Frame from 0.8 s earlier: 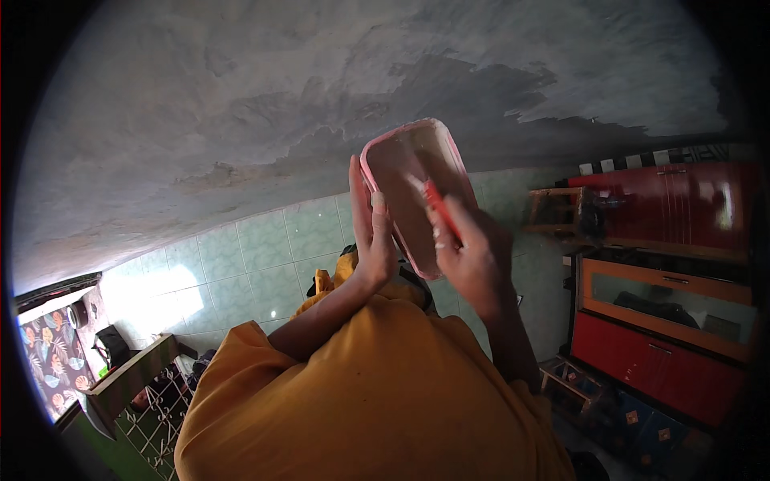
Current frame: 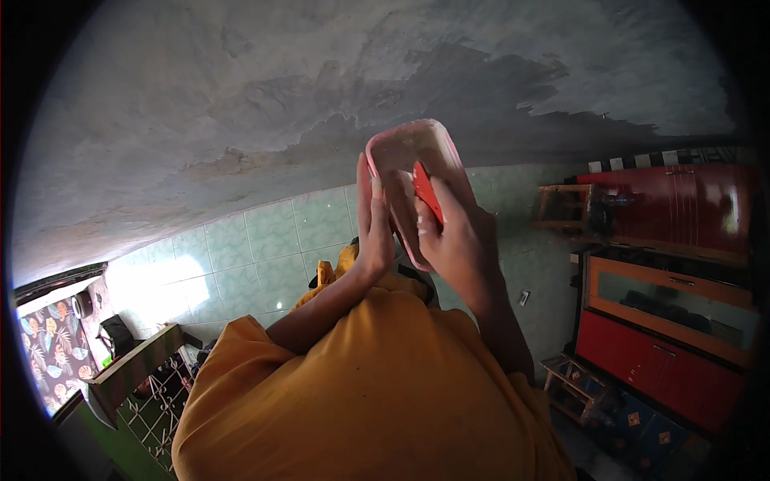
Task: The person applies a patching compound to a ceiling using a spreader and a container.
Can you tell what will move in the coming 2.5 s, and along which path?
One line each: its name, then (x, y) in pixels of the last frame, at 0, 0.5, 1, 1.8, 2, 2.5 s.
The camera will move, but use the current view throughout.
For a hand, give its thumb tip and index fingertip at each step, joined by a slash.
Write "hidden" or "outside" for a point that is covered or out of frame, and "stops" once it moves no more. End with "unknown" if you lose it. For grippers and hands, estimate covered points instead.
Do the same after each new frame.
pink rectangular container: (417, 189) (410, 186) (417, 198) (458, 216) (489, 225) (526, 238)
red spreader: (425, 190) (429, 187) (442, 191) (513, 207) (543, 208) (565, 214)
left hand: (374, 183)/(370, 149) (367, 181)/(363, 146) (378, 189)/(372, 148) (420, 194)/(410, 157) (452, 203)/(447, 166) (502, 226)/(484, 194)
right hand: (423, 200)/(427, 165) (425, 199)/(430, 163) (433, 201)/(442, 168) (525, 195)/(526, 188) (560, 199)/(559, 192) (582, 207)/(573, 199)

